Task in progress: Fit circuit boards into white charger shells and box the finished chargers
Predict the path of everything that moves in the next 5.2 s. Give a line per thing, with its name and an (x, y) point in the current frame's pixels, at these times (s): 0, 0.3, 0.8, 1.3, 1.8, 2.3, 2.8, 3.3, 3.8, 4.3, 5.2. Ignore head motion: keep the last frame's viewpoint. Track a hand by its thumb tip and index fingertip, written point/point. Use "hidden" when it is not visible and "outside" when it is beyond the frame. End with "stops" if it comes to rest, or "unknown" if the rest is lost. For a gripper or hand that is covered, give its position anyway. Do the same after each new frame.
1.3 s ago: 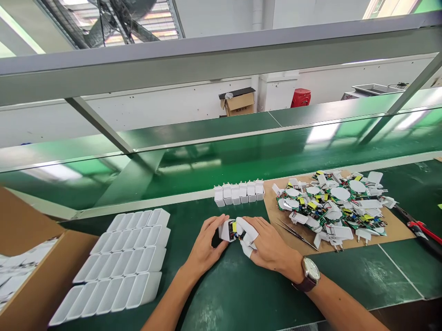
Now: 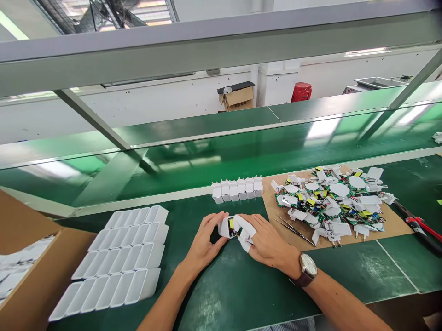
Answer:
white charger shell: (224, 227) (226, 229) (225, 225) (221, 225) (220, 228) (220, 231) (225, 229) (226, 232) (228, 231) (227, 230) (229, 236)
circuit board with white plug cap: (233, 225) (234, 227) (222, 216) (222, 215) (220, 221) (217, 226) (220, 225) (219, 220) (220, 219) (225, 214) (222, 233)
left hand: (225, 233)/(224, 213) (230, 237)/(228, 214) (219, 228)/(216, 206) (227, 236)/(212, 206) (225, 237)/(209, 210) (216, 227)/(205, 208) (217, 228)/(210, 210) (227, 239)/(213, 209) (231, 245)/(221, 218) (229, 240)/(222, 216) (222, 244)/(224, 233)
right hand: (248, 238)/(231, 221) (242, 238)/(232, 218) (235, 232)/(222, 222) (234, 229)/(220, 224) (234, 231)/(219, 227) (233, 233)/(221, 224) (234, 235)/(228, 222) (232, 230)/(225, 223) (229, 224)/(224, 230) (230, 224)/(228, 226) (231, 247)/(226, 219)

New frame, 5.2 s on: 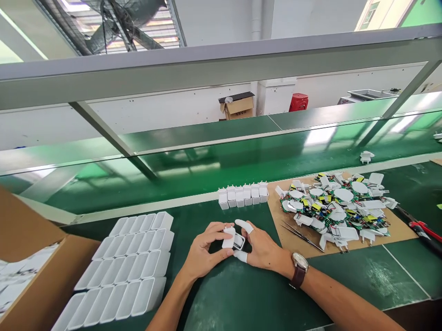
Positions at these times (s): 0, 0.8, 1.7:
white charger shell: (238, 242) (234, 247) (208, 211)
left hand: (232, 250)/(233, 239) (236, 254)/(235, 251) (216, 221)/(214, 214)
right hand: (238, 254)/(233, 225) (235, 266)/(230, 222) (238, 245)/(233, 222)

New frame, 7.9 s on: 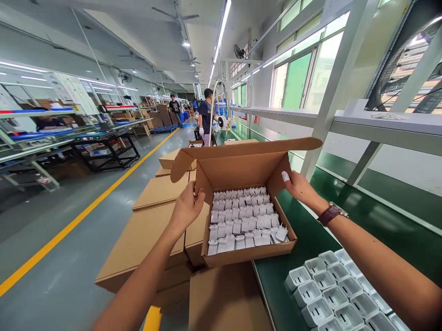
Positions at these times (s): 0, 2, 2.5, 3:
cardboard box of white chargers: (245, 221) (253, 212) stops
left hand: (201, 191)/(200, 191) (213, 202)/(209, 188) (218, 203)/(221, 197) (217, 201)/(217, 188)
right hand: (280, 172)/(287, 182) (294, 222)/(298, 225) (300, 219)/(288, 194) (309, 216)/(291, 208)

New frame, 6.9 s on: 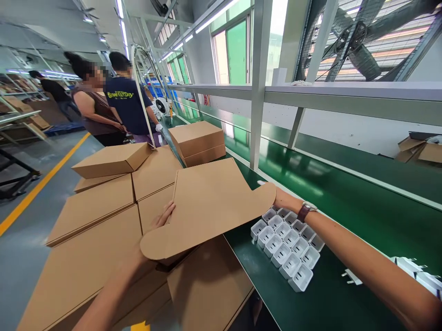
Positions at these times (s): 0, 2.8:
cardboard box of white chargers: (209, 204) (206, 186)
left hand: (175, 229)/(174, 206) (181, 215)/(169, 203)
right hand: (258, 190)/(256, 182) (242, 191)/(241, 182)

